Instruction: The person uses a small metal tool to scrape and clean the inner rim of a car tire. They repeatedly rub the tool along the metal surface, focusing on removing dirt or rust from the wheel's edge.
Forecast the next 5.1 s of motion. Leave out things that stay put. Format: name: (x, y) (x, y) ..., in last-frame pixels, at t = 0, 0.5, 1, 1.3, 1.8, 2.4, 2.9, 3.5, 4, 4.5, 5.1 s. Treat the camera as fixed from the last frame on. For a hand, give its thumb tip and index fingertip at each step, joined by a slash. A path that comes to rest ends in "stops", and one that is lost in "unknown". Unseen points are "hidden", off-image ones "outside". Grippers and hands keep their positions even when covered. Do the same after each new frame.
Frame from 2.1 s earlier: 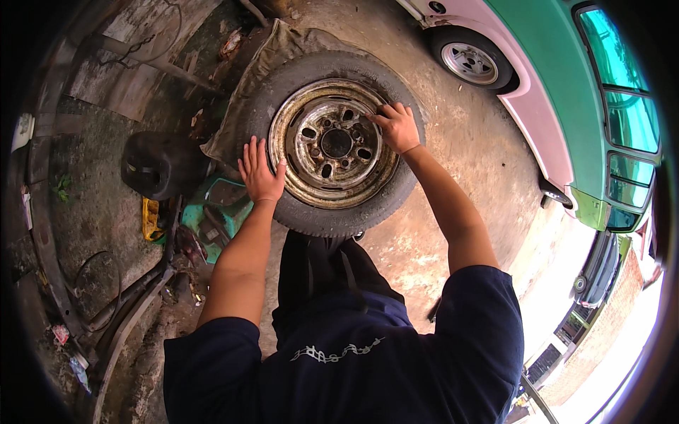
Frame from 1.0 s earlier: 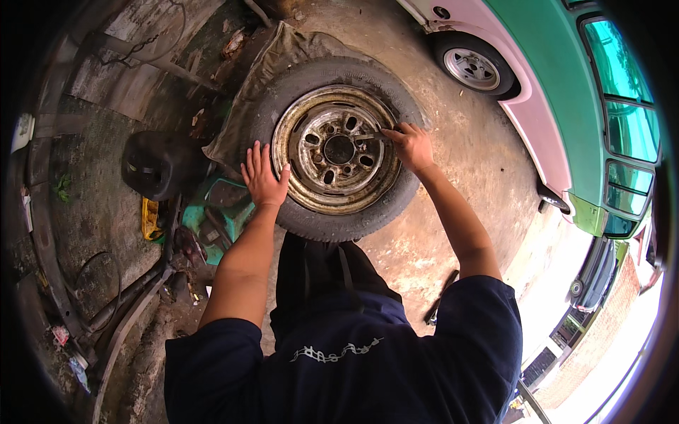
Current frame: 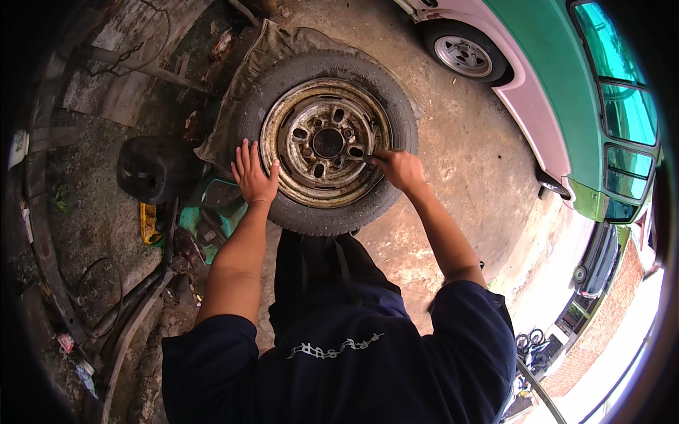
small metal scraping tool: (367, 159) (369, 156) (362, 173) (362, 168) (373, 147) (357, 173) (362, 164) (374, 142) (362, 160) (371, 163) (369, 157)
right hand: (374, 160)/(376, 156) (372, 154)/(379, 155) (368, 177)/(368, 168) (367, 180)/(365, 168) (380, 157)/(375, 147) (360, 177)/(364, 174) (368, 174)/(368, 168) (373, 148)/(375, 142) (365, 170)/(367, 165) (371, 168)/(373, 163) (368, 163)/(371, 157)

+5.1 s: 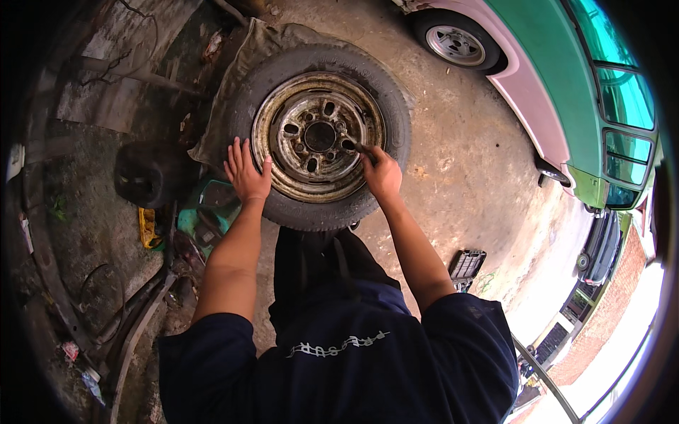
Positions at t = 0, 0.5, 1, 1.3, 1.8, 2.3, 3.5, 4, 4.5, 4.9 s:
small metal scraping tool: (363, 149) (358, 151) (365, 141) (362, 135) (363, 141) (362, 144) (360, 140) (359, 144) (359, 146) (373, 147)

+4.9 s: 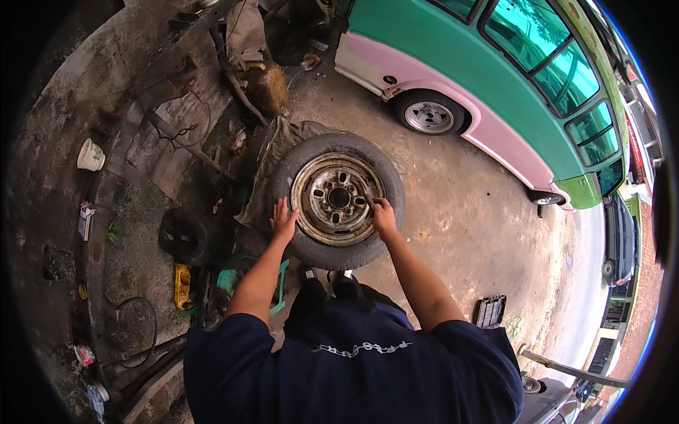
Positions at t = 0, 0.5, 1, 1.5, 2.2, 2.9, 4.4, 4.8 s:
small metal scraping tool: (377, 201) (381, 213) (382, 215) (382, 198) (381, 191) (381, 200) (377, 225) (366, 235)
left hand: (298, 209)/(284, 197) (272, 216)/(276, 210) (282, 206)/(286, 201) (291, 217)/(288, 212) (307, 223)/(300, 213) (318, 233)/(306, 214) unknown
right hand: (374, 204)/(372, 201) (387, 229)/(385, 216) (385, 230)/(385, 219) (389, 211)/(387, 200) (389, 199)/(385, 189) (389, 209)/(383, 201) (386, 229)/(382, 227) (378, 234)/(376, 233)

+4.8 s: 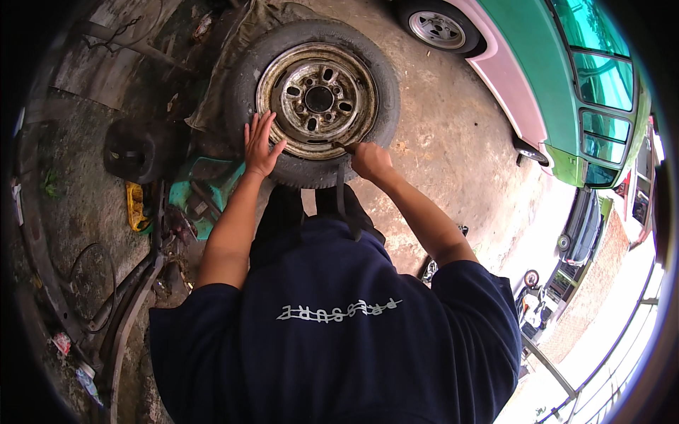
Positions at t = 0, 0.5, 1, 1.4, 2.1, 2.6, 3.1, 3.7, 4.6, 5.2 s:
small metal scraping tool: (346, 148) (359, 135) (356, 138) (344, 149) (326, 145) (313, 145) (283, 107) (330, 65) (373, 120) (365, 102)
right hand: (362, 150)/(358, 147) (369, 143)/(364, 138) (365, 148)/(360, 142) (350, 156)/(348, 151) (331, 153)/(328, 144) (311, 152)/(308, 139) (287, 116)/(284, 108) (333, 69)/(326, 62) (382, 123)/(375, 117) (370, 110)/(367, 101)

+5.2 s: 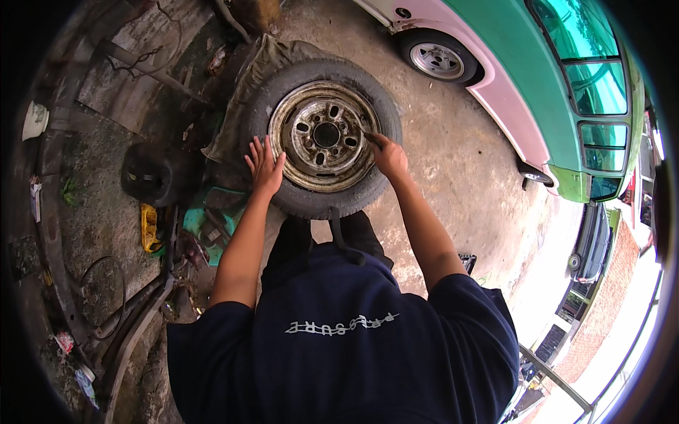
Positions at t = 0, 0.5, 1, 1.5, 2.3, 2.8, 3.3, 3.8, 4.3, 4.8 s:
small metal scraping tool: (369, 137) (359, 137) (353, 138) (349, 140) (354, 144) (356, 148) (349, 148) (351, 148) (352, 151) (356, 146)
right hand: (374, 144)/(371, 136) (362, 143)/(361, 137) (354, 144)/(354, 138) (353, 145)/(352, 138) (359, 148)/(356, 141) (359, 153)/(358, 147) (354, 156)/(355, 147) (355, 159)/(354, 150) (354, 157)/(353, 149) (358, 153)/(359, 144)

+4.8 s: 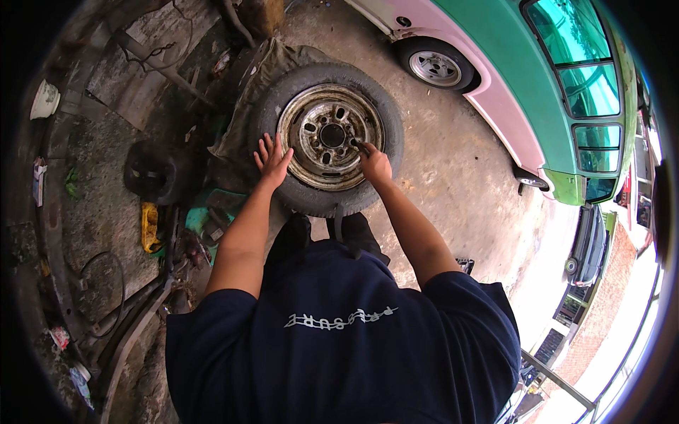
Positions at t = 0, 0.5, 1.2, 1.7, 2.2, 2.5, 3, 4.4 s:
small metal scraping tool: (361, 147) (364, 153) (363, 150) (358, 159) (363, 136) (357, 137) (361, 154) (364, 130)
right hand: (362, 154)/(363, 145) (367, 161)/(366, 149) (369, 162)/(364, 150) (369, 173)/(362, 158) (368, 146)/(369, 133) (361, 147)/(357, 135) (367, 163)/(359, 153) (367, 138)/(366, 128)

